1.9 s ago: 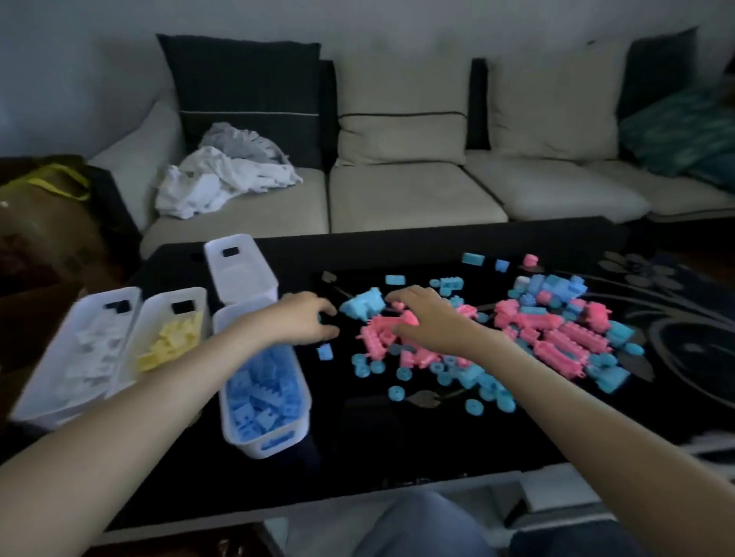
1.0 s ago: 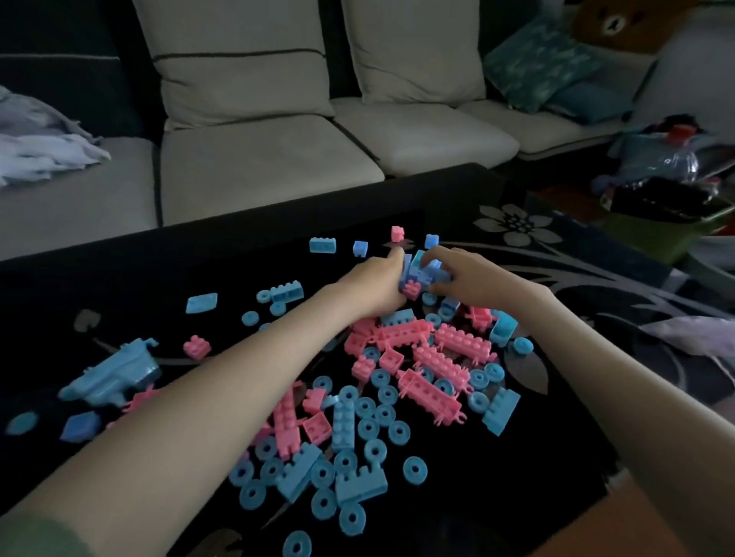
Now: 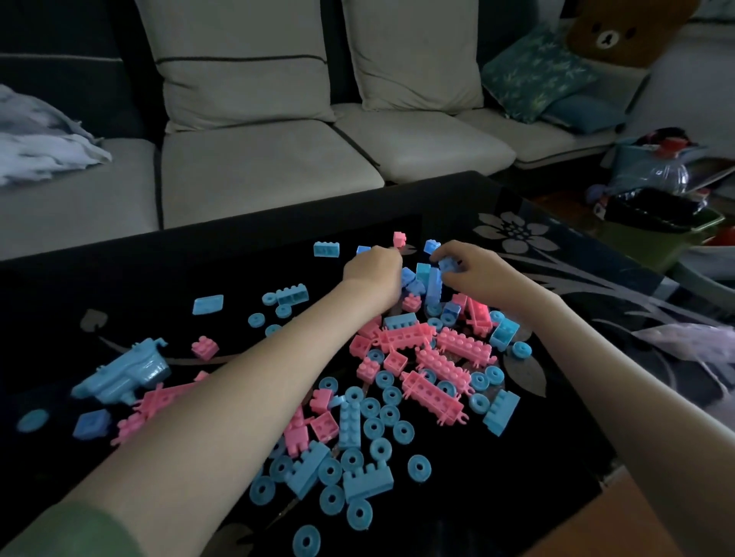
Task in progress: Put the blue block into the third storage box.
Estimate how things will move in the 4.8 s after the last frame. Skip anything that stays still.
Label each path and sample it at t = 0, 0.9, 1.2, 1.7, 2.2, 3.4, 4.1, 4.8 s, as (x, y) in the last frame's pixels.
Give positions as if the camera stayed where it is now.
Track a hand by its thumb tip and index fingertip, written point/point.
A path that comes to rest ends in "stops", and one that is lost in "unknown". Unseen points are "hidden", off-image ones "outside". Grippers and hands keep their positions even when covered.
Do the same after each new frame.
handful of blue blocks: (404, 278) outside hidden hidden hidden hidden hidden hidden
handful of blue blocks: (448, 265) outside hidden hidden hidden hidden hidden hidden
bunch of blue blocks: (433, 287) (433, 287) (433, 287) (433, 287) (434, 284) outside hidden hidden
left hand: (380, 274)/(385, 265) outside outside (342, 282)/(357, 275) (433, 288)/(418, 284) outside outside (365, 275)/(381, 260)
right hand: (443, 273)/(430, 253) outside outside (429, 280)/(417, 256) (434, 293)/(428, 266) outside outside (455, 293)/(439, 296)

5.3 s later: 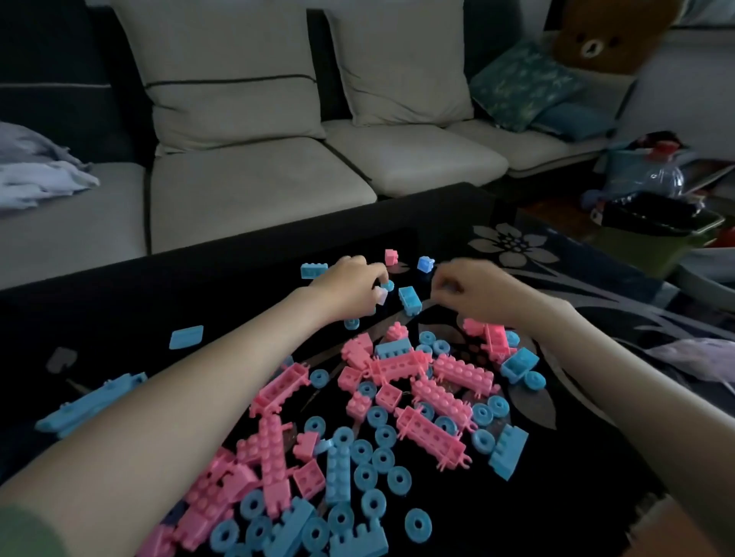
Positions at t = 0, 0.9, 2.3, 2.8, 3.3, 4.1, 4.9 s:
small blue block: (306, 279) (168, 297) hidden hidden hidden hidden hidden
small blue block: (426, 264) (191, 331) hidden hidden hidden hidden hidden
small white block: (380, 295) (380, 295) (370, 293) outside hidden hidden hidden
left hand: (380, 286)/(385, 277) (163, 312)/(164, 306) (262, 358)/(272, 329) outside unknown
right hand: (429, 290)/(432, 288) (190, 337)/(203, 314) (373, 297)/(360, 284) (19, 374)/outside unknown

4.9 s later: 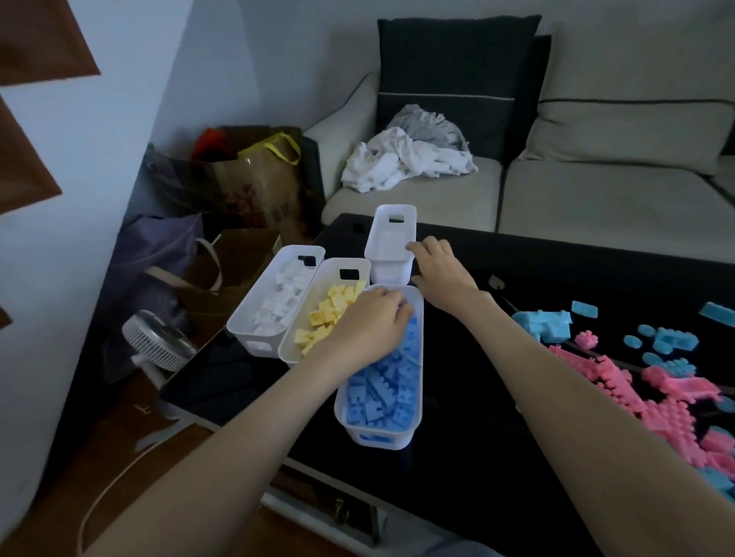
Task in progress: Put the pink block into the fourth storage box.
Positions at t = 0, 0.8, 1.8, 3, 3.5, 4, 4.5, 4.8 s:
white storage box of blue blocks: (382, 373) (390, 354) (410, 268) stops
white plastic storage box: (392, 239) (507, 255) (458, 325) (470, 262) (403, 418) (397, 412) stops
white plastic storage box: (390, 272) (477, 276) (458, 364) (334, 296) (315, 277) (370, 269) (303, 297) (306, 306)
left hand: (407, 301)/(400, 312) (409, 437)/(441, 371) (467, 352)/(428, 281) (371, 339)/(299, 256) (329, 284)/(249, 274) (382, 282)/(309, 271) (331, 309)/(245, 289) (333, 323)/(266, 284)
right hand: (418, 276)/(412, 244) (508, 296)/(509, 310) (462, 317)/(450, 362) (599, 211)/(558, 276) (424, 377)/(458, 392) (398, 435)/(409, 420) (337, 354)/(335, 317) (336, 359)/(338, 320)

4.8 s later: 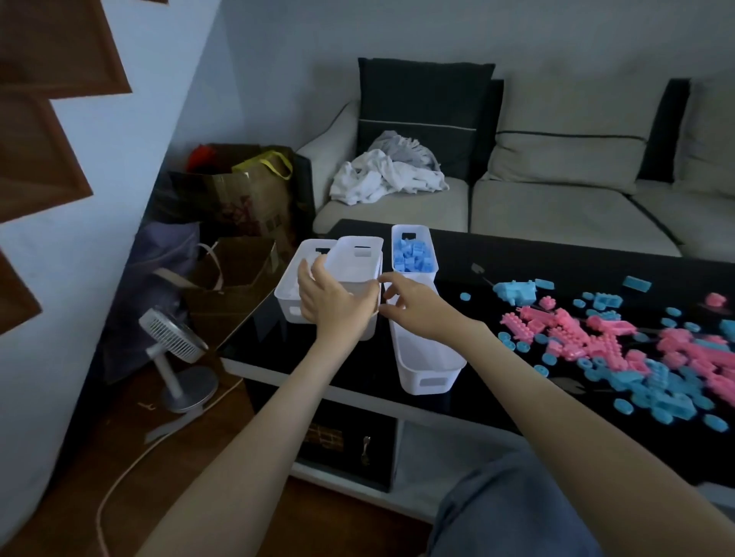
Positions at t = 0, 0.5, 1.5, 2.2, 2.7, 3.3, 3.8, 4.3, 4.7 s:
long pink block: hidden (575, 321) (568, 288) (430, 335) (430, 335) (430, 335) (430, 335) hidden hidden
handful of pink blocks: hidden (546, 318) (540, 313) (428, 297) (427, 331) hidden hidden hidden hidden
pink block: hidden hidden hidden (543, 307) (530, 316) (551, 297) (458, 328) hidden hidden
left hand: (373, 279)/(321, 253) (483, 298)/(494, 293) (512, 320)/(499, 295) (420, 295)/(414, 287) (417, 308)/(428, 300) (481, 284)/(494, 281) (429, 282)/(451, 273) (562, 349)/(573, 317) (547, 341)/(552, 328)
right hand: (378, 304)/(375, 279) (480, 312)/(471, 309) (572, 291)/(573, 288) (429, 316)/(440, 296) (539, 315)/(534, 309) (567, 295)/(555, 290) (494, 304)/(486, 291) (568, 350)/(575, 348) (576, 349)/(574, 338)

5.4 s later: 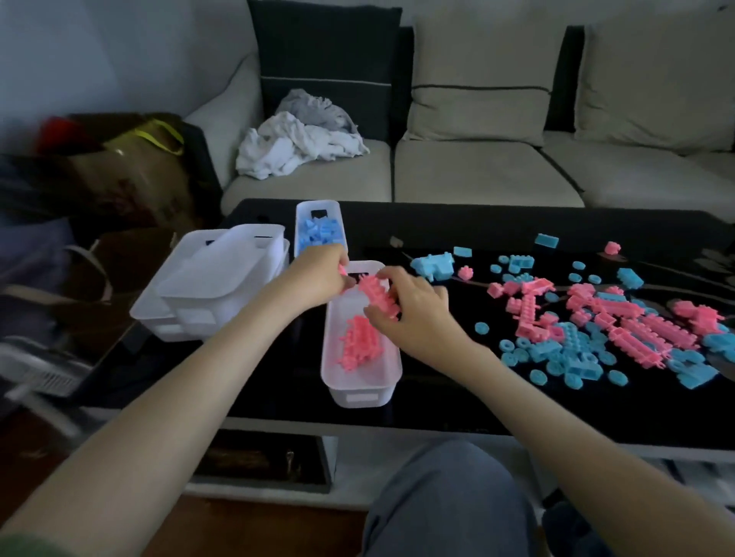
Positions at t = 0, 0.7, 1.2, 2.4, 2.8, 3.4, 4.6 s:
small pink blocks: (465, 273) (484, 283) (497, 290) (402, 240) (347, 282) hidden hidden
long pink block: (536, 286) (504, 291) (519, 292) (461, 270) (355, 327) hidden hidden
handful of pink blocks: hidden hidden (533, 332) (533, 332) (533, 332) (548, 335) (528, 306)
long pink studded block: hidden hidden hidden hidden (626, 307) hidden (607, 307)
left hand: (355, 279)/(347, 262) (483, 282)/(483, 250) (482, 290)/(481, 278) (415, 246)/(422, 250) (362, 291)/(360, 284) (562, 323)/(544, 320) (543, 297)/(537, 303)
right hand: (366, 307)/(375, 279) (501, 296)/(499, 273) (511, 304)/(504, 281) (462, 249)/(451, 253) (371, 275)/(366, 282) (560, 326)/(548, 318) (617, 320)/(589, 295)

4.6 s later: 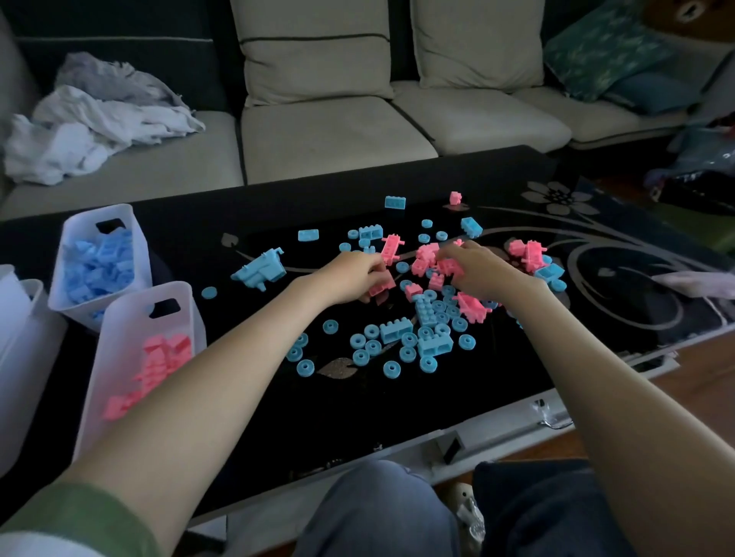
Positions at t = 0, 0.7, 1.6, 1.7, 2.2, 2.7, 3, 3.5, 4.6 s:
handful of pink blocks: (380, 284) (214, 269) hidden hidden hidden hidden hidden hidden hidden
long pink studded block: (450, 266) (268, 276) (147, 395) hidden hidden hidden hidden hidden hidden
bunch of long pink blocks: hidden (497, 281) (497, 281) (497, 281) (497, 281) (501, 266) (497, 260) (484, 273) (130, 427)
handful of pink blocks: hidden hidden (426, 259) (426, 259) (426, 259) (426, 259) (426, 255) (432, 256) (133, 347)
left hand: (388, 273)/(386, 280) (220, 258)/(213, 273) (223, 292)/(218, 305) (267, 281)/(261, 289) (413, 293)/(433, 281) (416, 279)/(405, 275) (421, 256)/(404, 238) (434, 261)/(423, 269) (124, 360)/(144, 341)
right hand: (462, 276)/(436, 256) (261, 260)/(267, 246) (273, 349)/(251, 337) (302, 343)/(285, 327) (457, 316)/(440, 282) (495, 275)/(503, 253) (497, 260)/(500, 260) (484, 286)/(486, 279) (127, 467)/(102, 377)

